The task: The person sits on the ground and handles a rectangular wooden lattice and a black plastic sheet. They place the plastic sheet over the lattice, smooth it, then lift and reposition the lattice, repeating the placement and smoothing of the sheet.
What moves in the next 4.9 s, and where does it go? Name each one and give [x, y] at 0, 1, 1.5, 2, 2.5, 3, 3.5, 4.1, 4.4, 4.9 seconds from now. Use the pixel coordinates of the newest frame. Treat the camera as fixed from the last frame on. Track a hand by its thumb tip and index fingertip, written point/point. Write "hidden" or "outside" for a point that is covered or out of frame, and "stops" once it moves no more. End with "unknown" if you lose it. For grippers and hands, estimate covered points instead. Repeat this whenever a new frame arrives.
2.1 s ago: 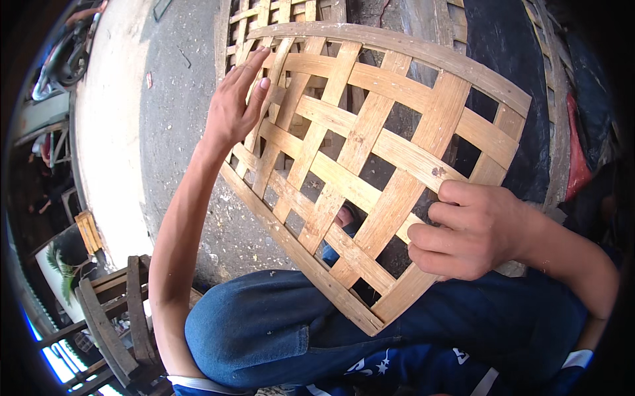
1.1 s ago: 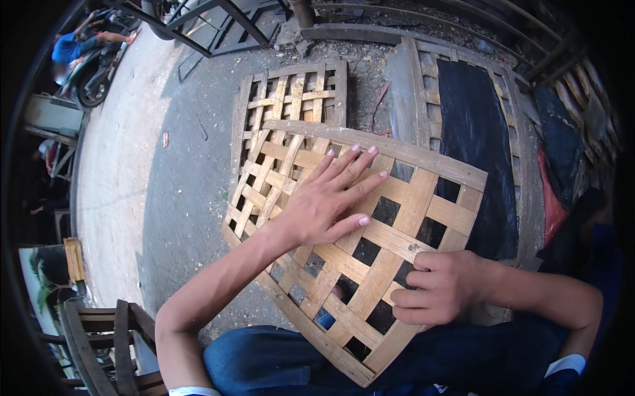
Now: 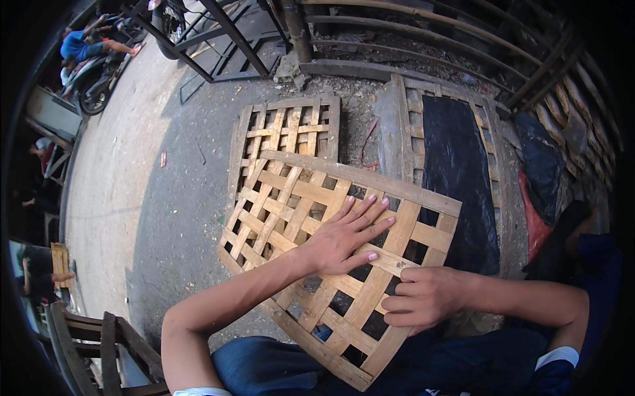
woven bamboo lattice panel: [335, 247] [336, 252] [331, 251] [328, 250] [328, 257] [319, 266] [349, 106] [503, 28] [443, 117] [441, 170]
left hand: [378, 256]/[395, 222] [297, 210]/[295, 183] [388, 226]/[402, 185] [249, 176]/[246, 155] [309, 241]/[315, 210] [167, 165]/[169, 156] [174, 103]/[132, 65] [261, 30]/[243, 9] [294, 77]/[309, 60] [366, 167]/[383, 144]
right hand: [411, 332]/[399, 314] [408, 334]/[396, 313] [412, 331]/[398, 312] [409, 331]/[386, 313] [414, 329]/[395, 311] [404, 268]/[393, 259] [482, 59]/[460, 12] [592, 117]/[563, 54] [494, 82]/[491, 79] [492, 144]/[483, 157]

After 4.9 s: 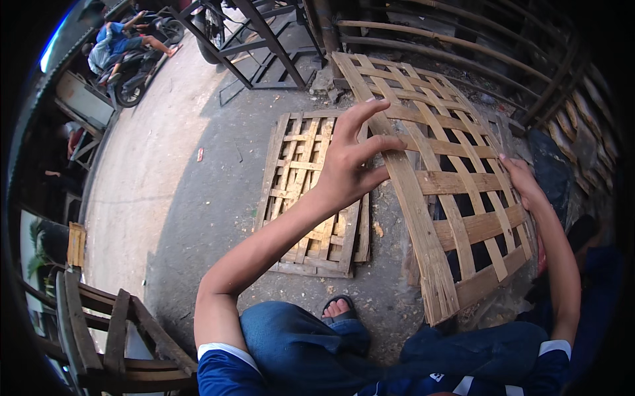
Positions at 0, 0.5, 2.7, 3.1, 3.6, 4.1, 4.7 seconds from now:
woven bamboo lattice panel: [446, 163] [467, 174] [467, 193] stops
black plastic sheet: [551, 173] [551, 173] [551, 173] [551, 173] [551, 173] [551, 173] [542, 163]
left hand: [390, 160]/[402, 141] [412, 188]/[404, 151] [321, 197]/[330, 189] [323, 221]/[328, 217] [350, 221]/[349, 219] [359, 206]/[360, 205] [357, 210]/[357, 207]
right hand: [501, 154]/[494, 167] [526, 187]/[522, 192] [453, 212]/[452, 188] [450, 221]/[444, 199] [491, 195]/[490, 178] [542, 223]/[544, 213] [542, 206]/[544, 200]

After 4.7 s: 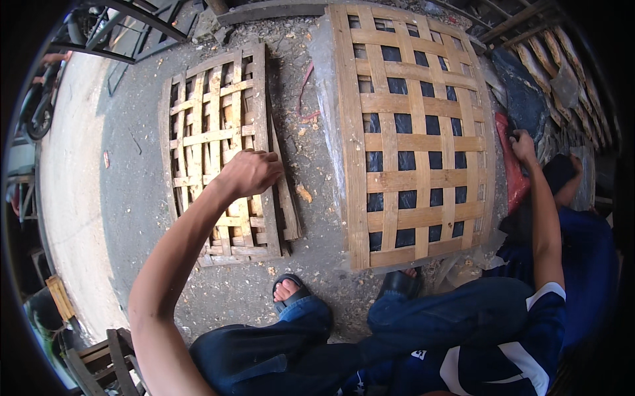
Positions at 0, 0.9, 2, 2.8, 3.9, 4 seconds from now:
black plastic sheet: [521, 99] [428, 108] [421, 158] [207, 47] [256, 137] [259, 133]
left hand: [275, 175]/[274, 170] [269, 92]/[297, 108] [349, 222]/[339, 204] [72, 105]/[74, 95] [176, 200]/[179, 205] [166, 188]/[171, 192]
right hand: [511, 137]/[514, 130] [360, 184]/[344, 183] [453, 87]/[447, 82] outside [400, 65]/[398, 61] [402, 80]/[399, 72]

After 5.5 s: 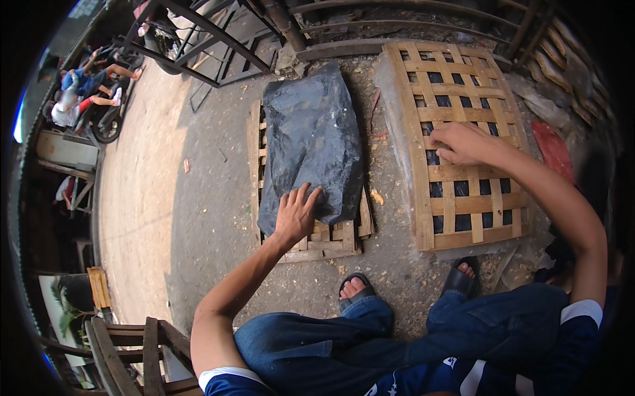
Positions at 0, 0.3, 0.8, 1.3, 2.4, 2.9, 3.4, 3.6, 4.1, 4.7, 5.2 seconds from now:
black plastic sheet: [312, 148] [313, 118] [258, 93] [295, 110] [463, 140] [469, 148] [470, 154] [474, 153] [473, 156] [473, 153] [467, 154]
left hand: [311, 215]/[316, 189] [287, 155]/[290, 139] [196, 67]/[217, 49] [233, 78]/[258, 63] [423, 185]/[407, 196] [416, 201]/[399, 204] [418, 207]/[402, 209] [417, 205]/[401, 207] [417, 208]/[402, 208] [418, 208]/[402, 210] [416, 212]/[401, 214]
right hand: [442, 152]/[438, 145] [445, 144]/[440, 136] [402, 109]/[393, 135] [355, 80]/[327, 109] [520, 164]/[514, 155] [522, 170]/[523, 167] [528, 152]/[530, 142] [507, 163]/[507, 134] [535, 146]/[543, 124] [487, 103]/[489, 79] [461, 151]/[450, 129]

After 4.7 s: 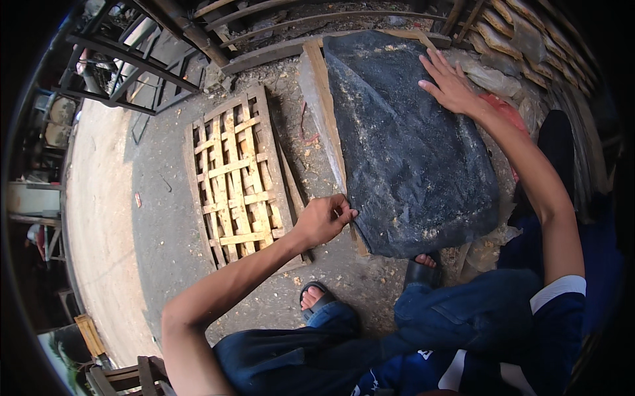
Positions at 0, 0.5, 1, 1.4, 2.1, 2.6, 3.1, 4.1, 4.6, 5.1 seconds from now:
right hand: [420, 86]/[421, 60] [396, 142]/[382, 122] [376, 202]/[348, 180] [406, 45]/[412, 28] [404, 61]/[404, 38] [382, 60]/[379, 40] [359, 133]/[338, 110] [361, 133]/[344, 105] [390, 71]/[387, 44] [492, 129]/[499, 106]

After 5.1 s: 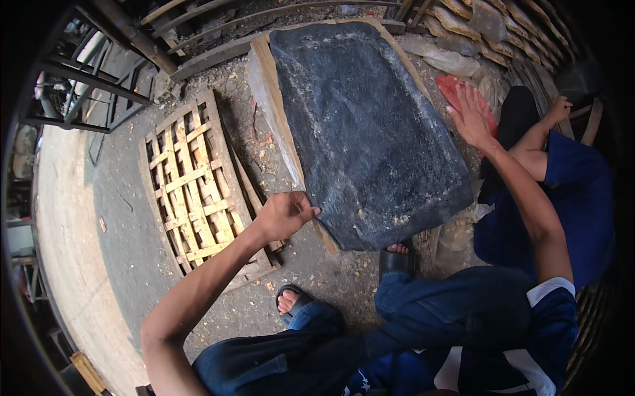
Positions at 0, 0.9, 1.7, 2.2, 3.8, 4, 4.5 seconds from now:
black plastic sheet: [369, 137] [357, 138] [352, 139] [351, 139] [362, 138] [360, 137] [365, 131]
left hand: [318, 211]/[303, 216] [314, 216]/[299, 221] [314, 220]/[297, 226] [314, 222]/[297, 226] [286, 119]/[266, 135] [292, 121]/[276, 127] [289, 116]/[272, 117]
right hand: [449, 109]/[454, 86] [360, 102]/[349, 73] [305, 144]/[278, 122] [327, 63]/[321, 42] [387, 67]/[394, 70] [386, 66]/[391, 71] [394, 59]/[395, 64]

